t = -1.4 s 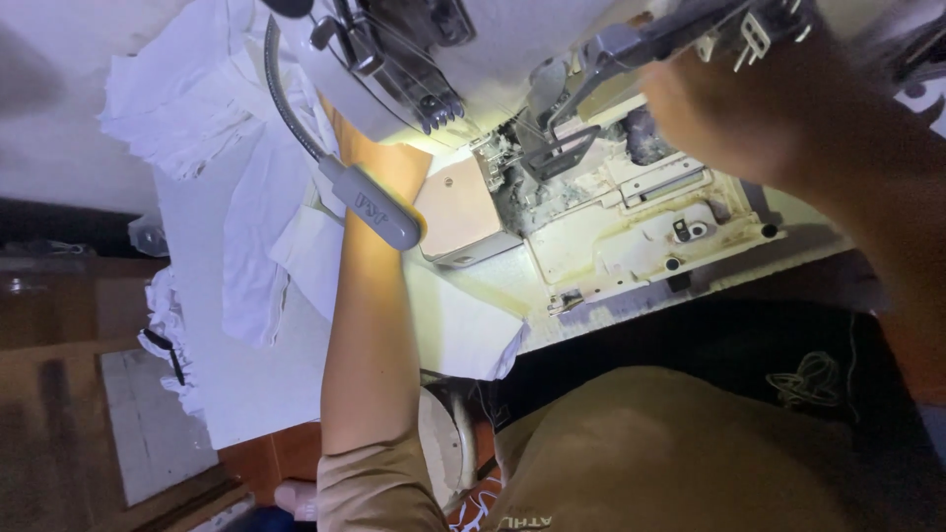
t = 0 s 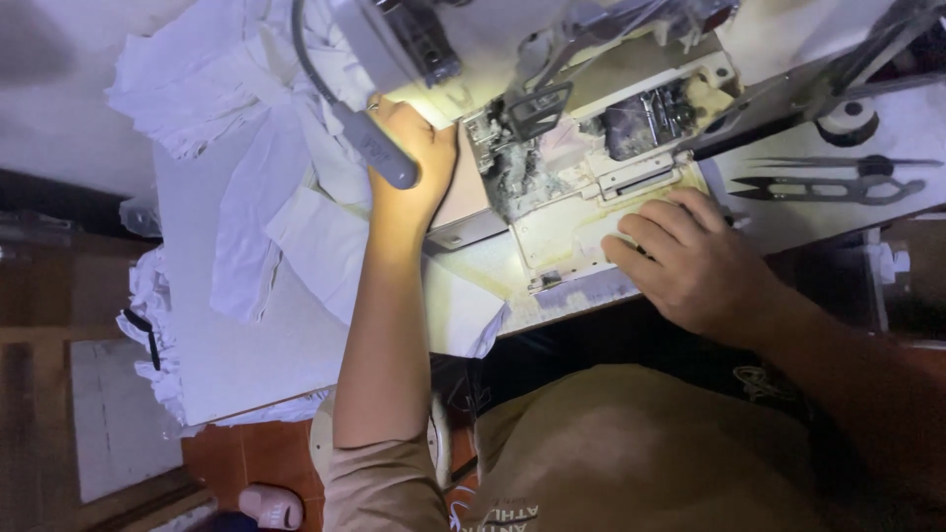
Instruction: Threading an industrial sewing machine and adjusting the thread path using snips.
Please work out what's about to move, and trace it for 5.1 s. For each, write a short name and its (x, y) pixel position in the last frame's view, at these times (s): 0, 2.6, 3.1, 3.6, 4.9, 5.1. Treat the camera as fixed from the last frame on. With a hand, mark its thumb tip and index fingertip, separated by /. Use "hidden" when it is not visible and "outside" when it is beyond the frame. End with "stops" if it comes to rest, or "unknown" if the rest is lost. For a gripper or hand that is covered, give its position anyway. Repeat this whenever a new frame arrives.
black thread snips: (828, 189) (828, 189) (828, 189) (781, 187) (437, 280) (459, 291)
white long-sleeved garment: (340, 133) (303, 120) (316, 120) (346, 192) (342, 278) (345, 265)
hinged sewing machine front cover: (621, 236) (621, 138) stops
left hand: (438, 120)/(426, 152) (411, 110)/(418, 113) (418, 121)/(420, 111) (352, 194)/(341, 191) (371, 311)/(383, 324) (377, 301)/(389, 301)

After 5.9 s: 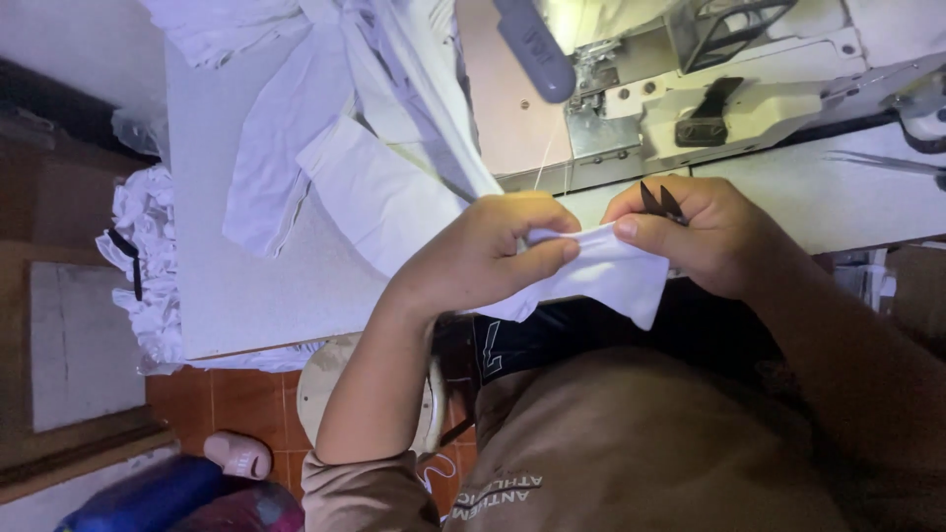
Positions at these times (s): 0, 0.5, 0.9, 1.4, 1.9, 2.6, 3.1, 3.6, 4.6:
black thread snips: (665, 208) (718, 152) (703, 125) (680, 102) (658, 168) (679, 168) (672, 160) (660, 159) (670, 158)
left hand: (572, 245)/(581, 240) (607, 228)/(607, 227) (612, 219)/(600, 228) (569, 183)/(575, 210) (571, 201)/(580, 221) (580, 197)/(571, 232) (582, 199)/(570, 234) (582, 202)/(571, 237) (600, 214)/(600, 207)
right hand: (621, 228)/(606, 234) (620, 206)/(620, 220) (610, 195)/(611, 202) (655, 198)/(644, 162) (620, 236)/(613, 209) (622, 241)/(621, 208) (618, 232)/(617, 205) (621, 224)/(619, 217) (611, 212)/(612, 205)

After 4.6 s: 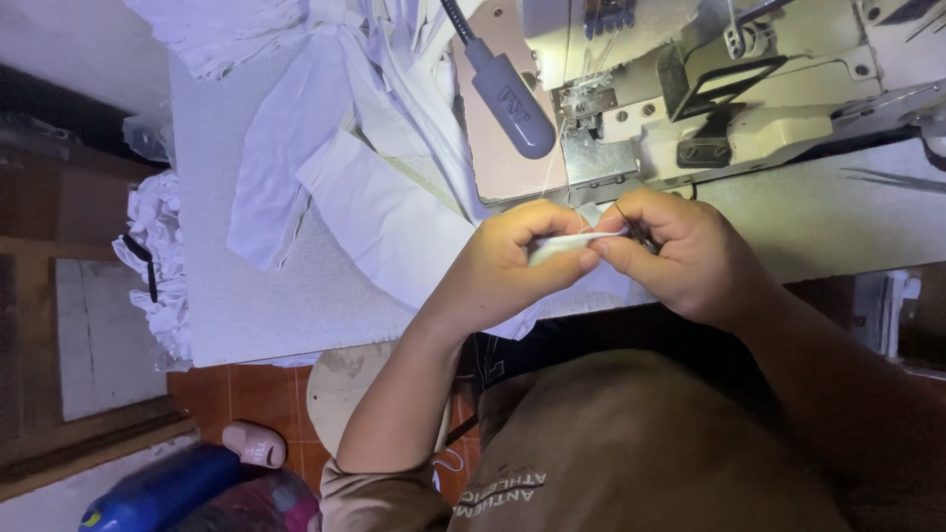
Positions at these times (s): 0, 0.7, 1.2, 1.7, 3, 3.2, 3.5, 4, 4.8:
black thread snips: (641, 233) (704, 272) (710, 287) (647, 301) (747, 283) (810, 239) (797, 209) (873, 217) (873, 217)
white long-sleeved garment: (466, 214) (498, 228) (501, 228) (486, 244) (482, 246) (482, 248) (482, 245) (478, 240) (478, 254)
left hand: (589, 253)/(590, 243) (544, 265)/(531, 310) (643, 286)/(630, 245) (499, 224)/(493, 218) (517, 273)/(533, 296) (522, 277)/(533, 292) (533, 287)/(541, 285) (535, 292)/(542, 279) (455, 215)/(461, 214)
right hand: (604, 242)/(605, 235) (662, 240)/(661, 248) (664, 250)/(689, 269) (616, 275)/(612, 277) (758, 280)/(750, 263) (771, 252)/(806, 215) (771, 237)/(790, 219) (612, 293)/(613, 283) (592, 297)/(578, 304)

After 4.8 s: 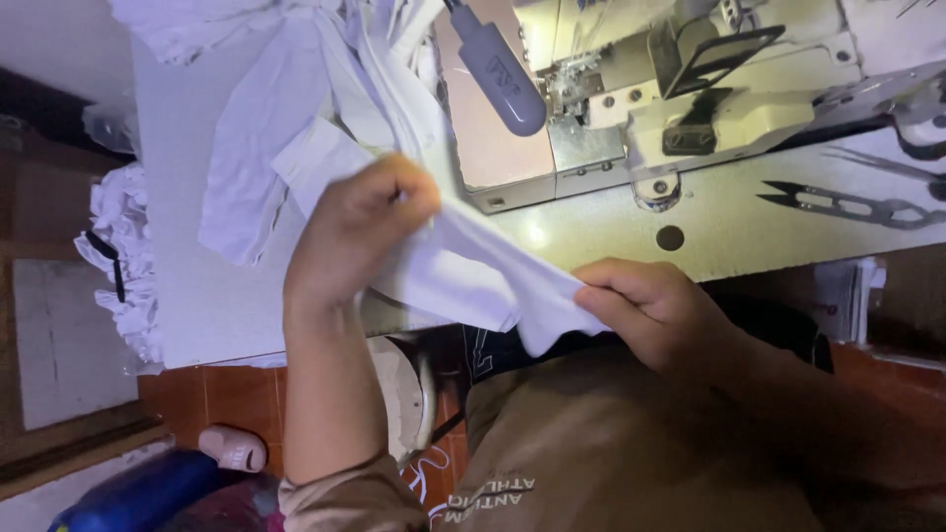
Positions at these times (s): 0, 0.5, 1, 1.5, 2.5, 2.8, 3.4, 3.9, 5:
white long-sleeved garment: (466, 244) (522, 201) (534, 192) (537, 187) (549, 178) (563, 187) (559, 184) (544, 182) (544, 184)
left hand: (441, 203)/(448, 202) (523, 97)/(534, 106) (522, 131)/(524, 138) (531, 86)/(511, 95) (488, 143)/(482, 148) (488, 152)/(483, 155) (522, 87)/(516, 99) (520, 91)/(519, 107) (523, 84)/(509, 100)
right hand: (583, 287)/(568, 294) (585, 236)/(570, 243) (593, 226)/(580, 235) (595, 195)/(585, 211) (607, 183)/(599, 208) (634, 190)/(625, 216) (624, 176)/(615, 202) (602, 194)/(602, 222) (592, 206)/(600, 214)

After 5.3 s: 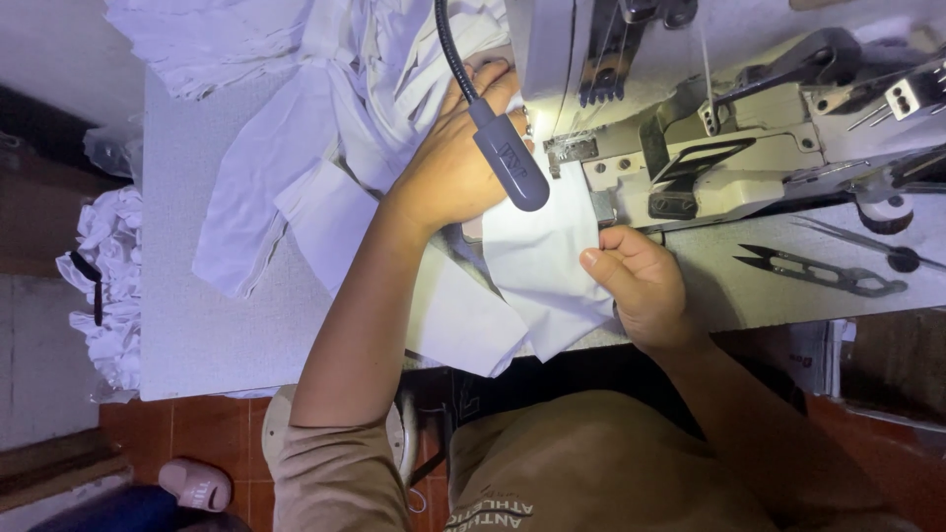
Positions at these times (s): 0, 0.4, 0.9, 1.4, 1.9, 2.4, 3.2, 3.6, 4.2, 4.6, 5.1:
white long-sleeved garment: (535, 236) (538, 234) (540, 236) (540, 238) (541, 243) (538, 245) (539, 244) (542, 272) (548, 312) (543, 324) (543, 422)
left hand: (526, 141)/(513, 155) (525, 141)/(514, 155) (524, 143)/(510, 154) (519, 136)/(507, 150) (506, 139)/(517, 142) (501, 145)/(526, 135) (584, 398)/(582, 345) (563, 408)/(580, 381) (579, 483)/(582, 455) (570, 527)/(583, 492) (471, 521)/(490, 494)
right hand: (587, 255)/(583, 259) (587, 253)/(584, 259) (588, 253)/(585, 259) (587, 271)/(581, 281) (591, 285)/(580, 294) (585, 284)/(577, 294) (585, 375)/(583, 375) (598, 408)/(589, 409) (592, 466)/(585, 469) (575, 466)/(573, 477) (588, 397)/(574, 388)

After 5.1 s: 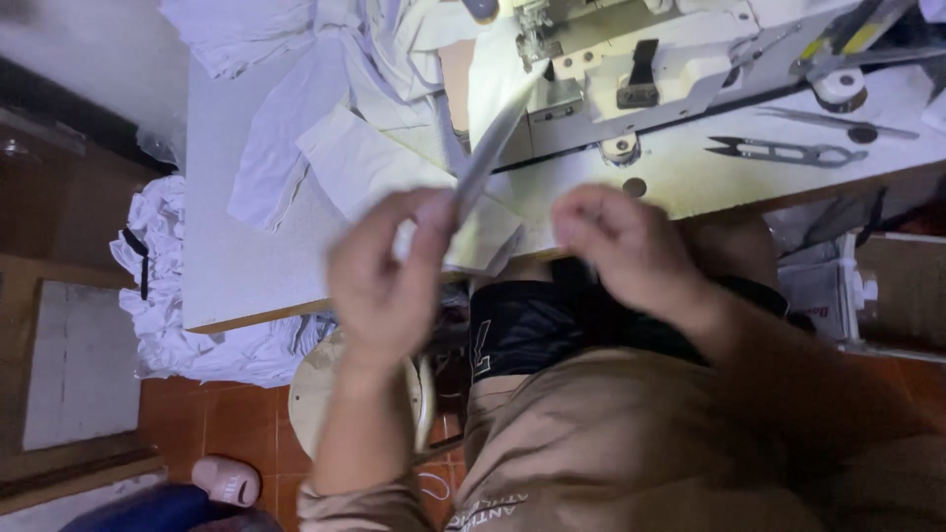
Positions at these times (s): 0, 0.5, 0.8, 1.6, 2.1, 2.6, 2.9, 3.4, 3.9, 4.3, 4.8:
black thread snips: (783, 152) (783, 152) (783, 152) (783, 152) (783, 152) (783, 152) (783, 152) (783, 152) (783, 152) (783, 152) (752, 156)
white long-sleeved garment: (495, 118) (475, 81) (467, 77) (522, 136) (509, 121) (484, 88) (442, 34) (431, 36) (423, 32) (409, 6) (441, 30)
left hand: (448, 212)/(465, 208) (434, 138)/(430, 150) (415, 123)/(428, 147) (501, 107)/(494, 129) (492, 71)/(491, 56) (473, 10)/(466, 2) (503, 81)/(496, 87) (518, 99)/(499, 87) (506, 91)/(492, 74) (487, 49)/(475, 31) outside
right hand: (562, 218)/(551, 217) (536, 74)/(511, 73) (531, 88)/(512, 92) (572, 311)/(551, 300) (552, 222)/(532, 217) (533, 118)/(510, 122) (527, 108)/(519, 106) (532, 118)/(522, 112) (532, 124)/(539, 126) (532, 99)/(527, 79) (738, 163)/(742, 138)

